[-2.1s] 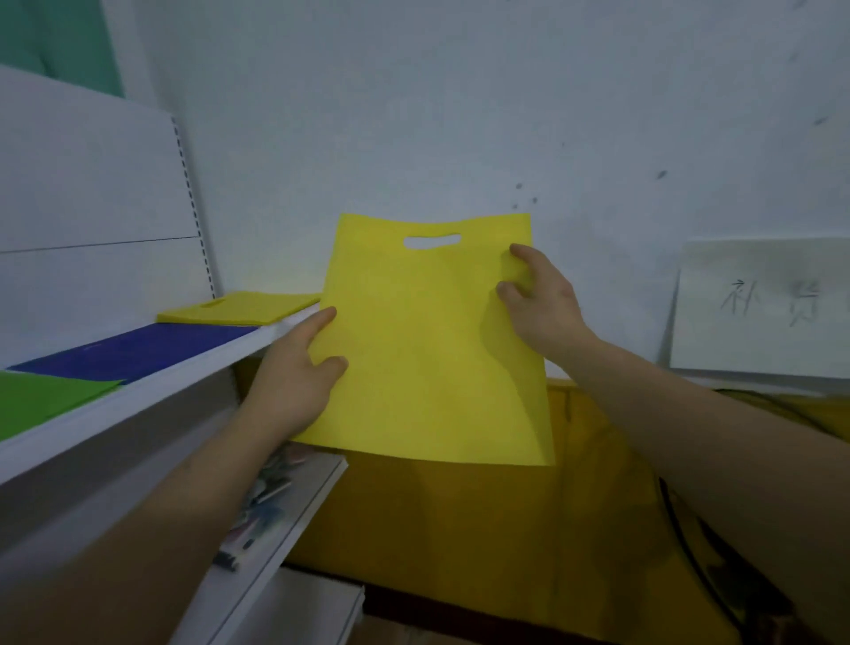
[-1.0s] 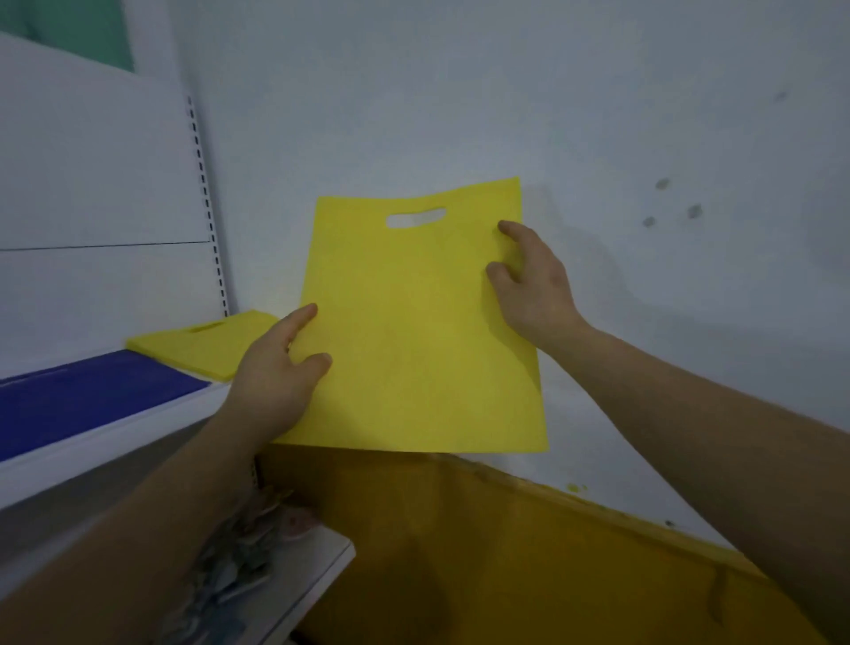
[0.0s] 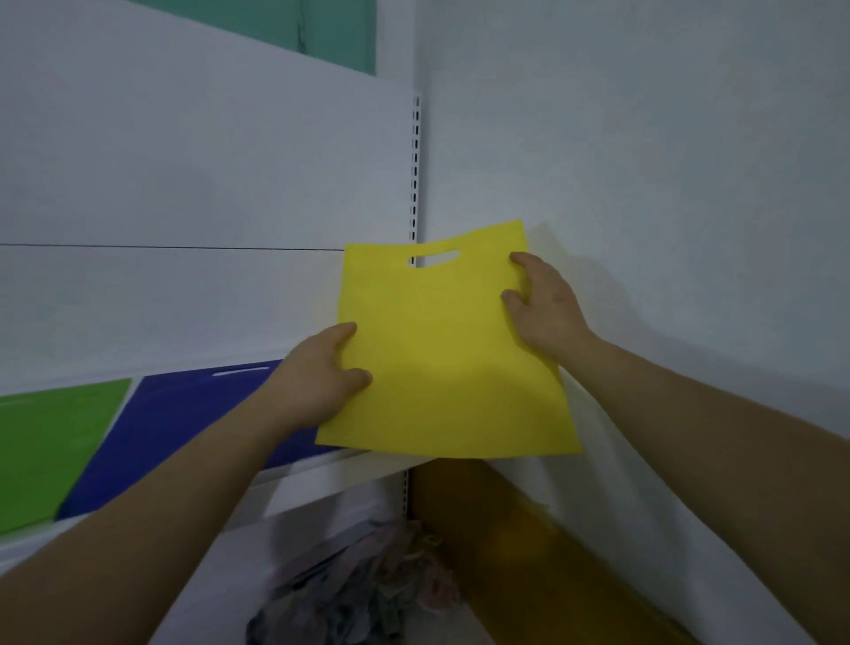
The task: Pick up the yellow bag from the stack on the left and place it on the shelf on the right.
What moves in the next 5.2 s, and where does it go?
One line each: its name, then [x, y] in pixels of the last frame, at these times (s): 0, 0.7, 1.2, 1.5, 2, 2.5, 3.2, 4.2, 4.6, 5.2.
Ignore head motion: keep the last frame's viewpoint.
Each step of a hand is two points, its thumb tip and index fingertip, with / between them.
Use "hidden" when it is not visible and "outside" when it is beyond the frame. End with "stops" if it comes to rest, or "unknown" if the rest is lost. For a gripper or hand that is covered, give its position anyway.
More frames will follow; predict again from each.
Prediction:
yellow bag with cut-out handle: [441, 348] [423, 378] [417, 380] [415, 376] [419, 376] [419, 376] [393, 375] stops
left hand: [370, 364]/[351, 312] [398, 392]/[363, 358] [427, 397]/[387, 370] [442, 420]/[403, 380] [439, 413]/[402, 379] [445, 417]/[404, 379] [262, 442]/[230, 384] unknown
right hand: [505, 289]/[514, 252] [447, 338]/[453, 307] [436, 359]/[445, 355] [439, 358]/[448, 352] [436, 364]/[445, 353] [435, 363]/[445, 356] [292, 349]/[316, 328] outside outside outside

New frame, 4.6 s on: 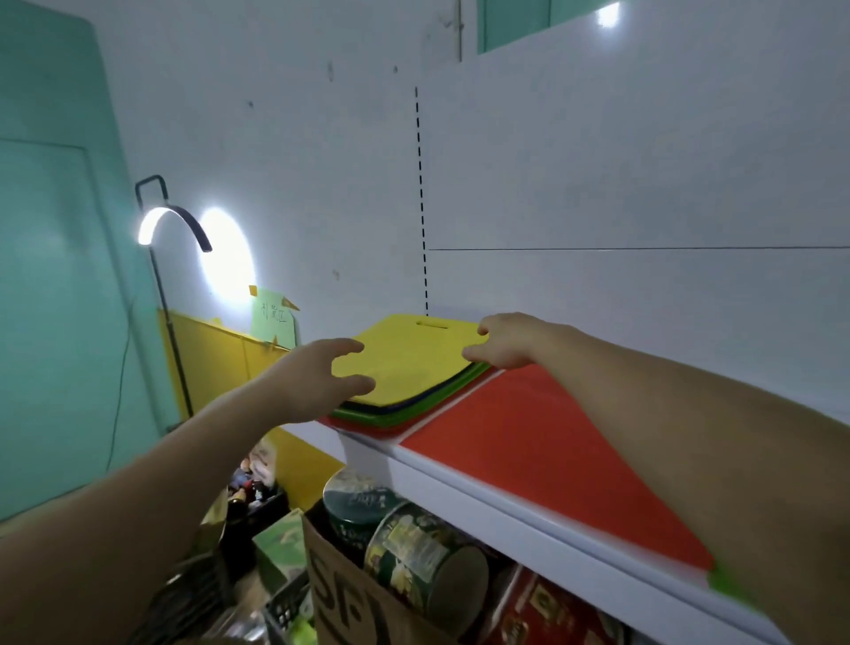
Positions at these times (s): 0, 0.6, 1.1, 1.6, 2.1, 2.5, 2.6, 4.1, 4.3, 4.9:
yellow bag with cut-out handle: [405, 356] [405, 356] [415, 368] [414, 364] [408, 341] [402, 316] [395, 311] hidden hidden hidden
left hand: [374, 378]/[365, 338] [333, 360]/[343, 337] [341, 368]/[349, 352] [341, 368]/[350, 351] [338, 368]/[347, 352] [315, 335]/[321, 317] [304, 325]/[311, 310] unknown
right hand: [463, 350]/[484, 331] [429, 340]/[467, 327] [438, 359]/[474, 343] [457, 342]/[462, 307] [439, 317]/[437, 282] [432, 286]/[425, 250] [430, 279]/[415, 242] unknown

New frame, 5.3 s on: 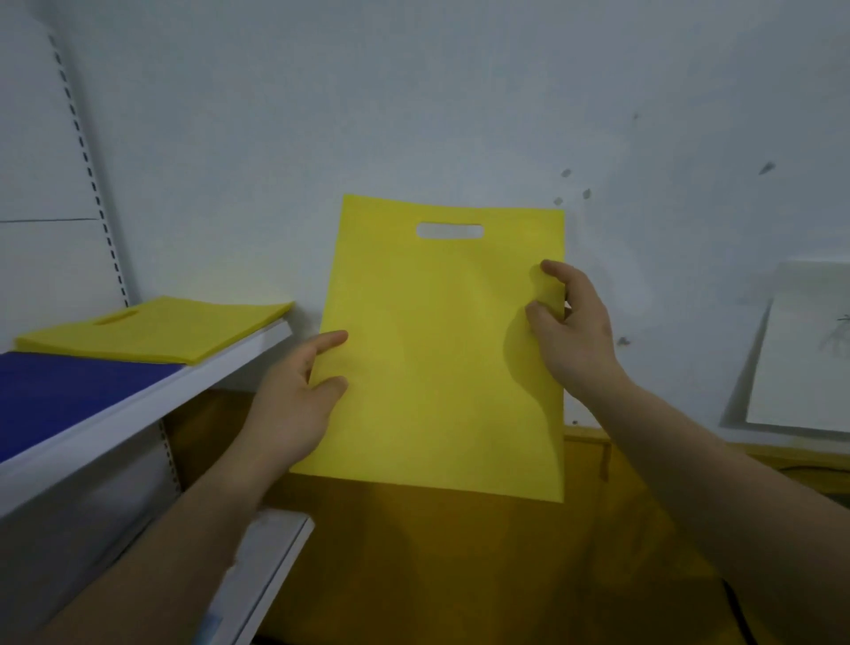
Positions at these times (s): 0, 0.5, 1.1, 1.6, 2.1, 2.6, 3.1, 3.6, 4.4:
yellow bag with cut-out handle: [441, 348] [350, 309] [197, 303] [137, 331] [130, 369] [143, 359] [136, 360] [109, 345] [109, 345]
left hand: [342, 371]/[352, 328] [277, 329]/[279, 288] [132, 310]/[110, 273] [127, 313]/[88, 287] [161, 330]/[108, 329] [231, 339]/[186, 326] [227, 337]/[184, 327] [153, 340]/[93, 322] unknown
right hand: [540, 300]/[543, 259] [426, 257]/[426, 224] [256, 236]/[251, 206] [186, 252]/[168, 228] [189, 301]/[170, 283] [191, 310]/[196, 310] [188, 311]/[191, 309] [121, 298]/[116, 283] unknown

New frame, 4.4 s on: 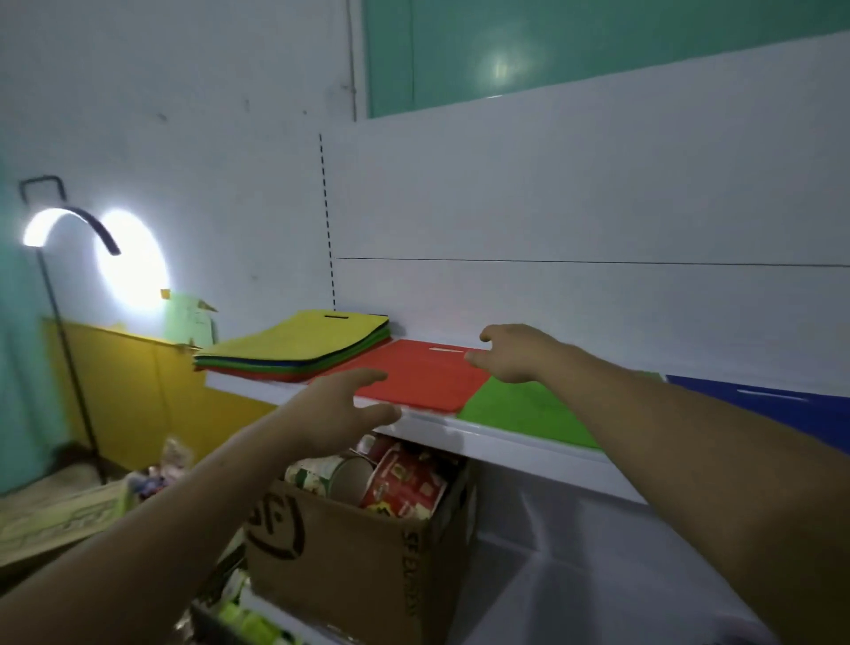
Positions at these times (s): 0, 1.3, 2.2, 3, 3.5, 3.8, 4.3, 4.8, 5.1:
yellow bag with cut-out handle: [299, 336] [299, 336] [284, 318] [246, 300] [267, 335] [245, 423] hidden hidden hidden
left hand: [402, 405]/[389, 363] [263, 330]/[268, 315] [261, 336]/[265, 319] [222, 304]/[220, 278] [256, 332]/[274, 298] [259, 389]/[294, 330] outside unknown
right hand: [464, 351]/[483, 333] [336, 318]/[360, 308] [335, 295]/[341, 271] [315, 273]/[325, 244] [339, 304]/[357, 261] [318, 405]/[373, 285] unknown

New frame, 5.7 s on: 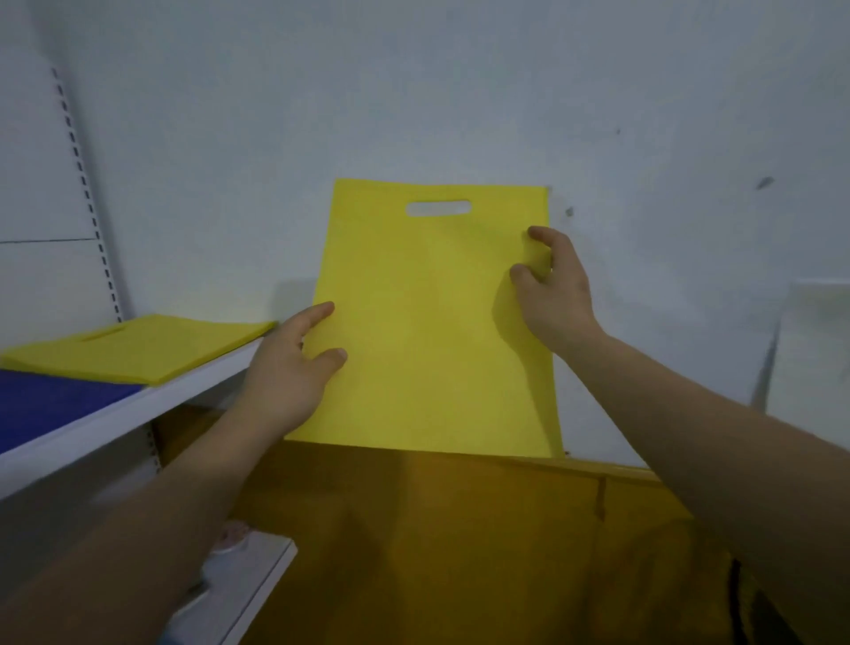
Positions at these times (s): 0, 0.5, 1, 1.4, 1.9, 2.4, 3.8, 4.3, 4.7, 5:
yellow bag with cut-out handle: [432, 319] [313, 301] [188, 310] [113, 353] [111, 394] [121, 390] [141, 336] stops
left hand: [340, 343]/[332, 296] [223, 311]/[207, 273] [118, 314]/[84, 279] [108, 338]/[51, 312] [163, 361]/[107, 347] [192, 367]/[144, 350] outside unknown
right hand: [523, 263]/[532, 224] [371, 243]/[376, 213] [243, 242]/[246, 217] [180, 263]/[172, 240] [164, 314]/[156, 294] [169, 330]/[177, 328] outside unknown

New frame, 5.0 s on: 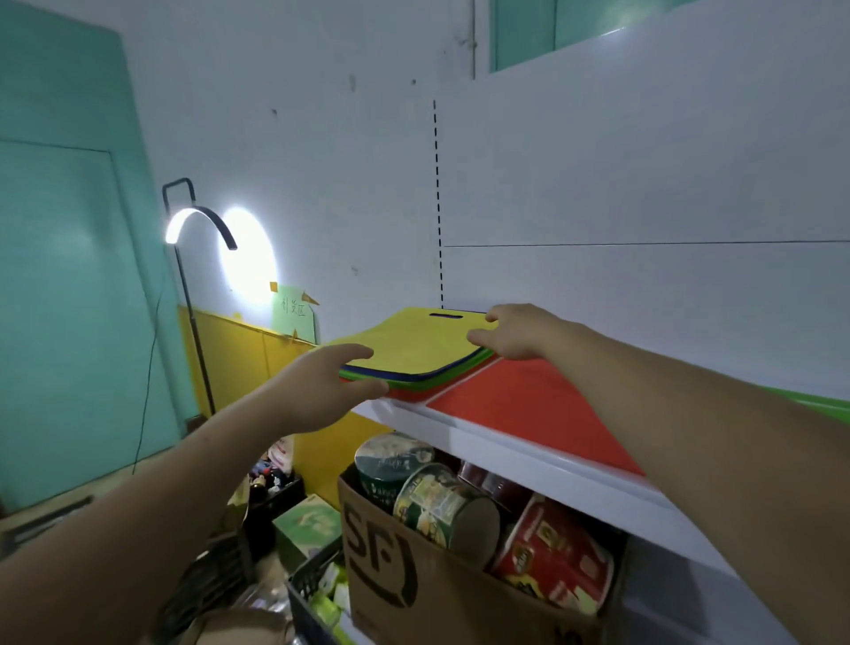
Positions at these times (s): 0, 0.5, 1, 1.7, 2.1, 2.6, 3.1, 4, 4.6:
yellow bag with cut-out handle: [416, 340] [416, 340] [432, 353] [435, 354] [422, 303] [419, 314] [473, 367] hidden hidden
left hand: [387, 379]/[376, 344] [384, 343]/[380, 321] [367, 340]/[373, 325] [368, 343]/[373, 331] [357, 325]/[360, 306] [334, 304]/[340, 273] [385, 333]/[403, 287] unknown
right hand: [469, 332]/[489, 313] [468, 325]/[492, 311] [454, 339]/[487, 336] [475, 329]/[484, 302] [451, 273]/[452, 244] [444, 265]/[455, 221] [552, 302]/[621, 205] unknown

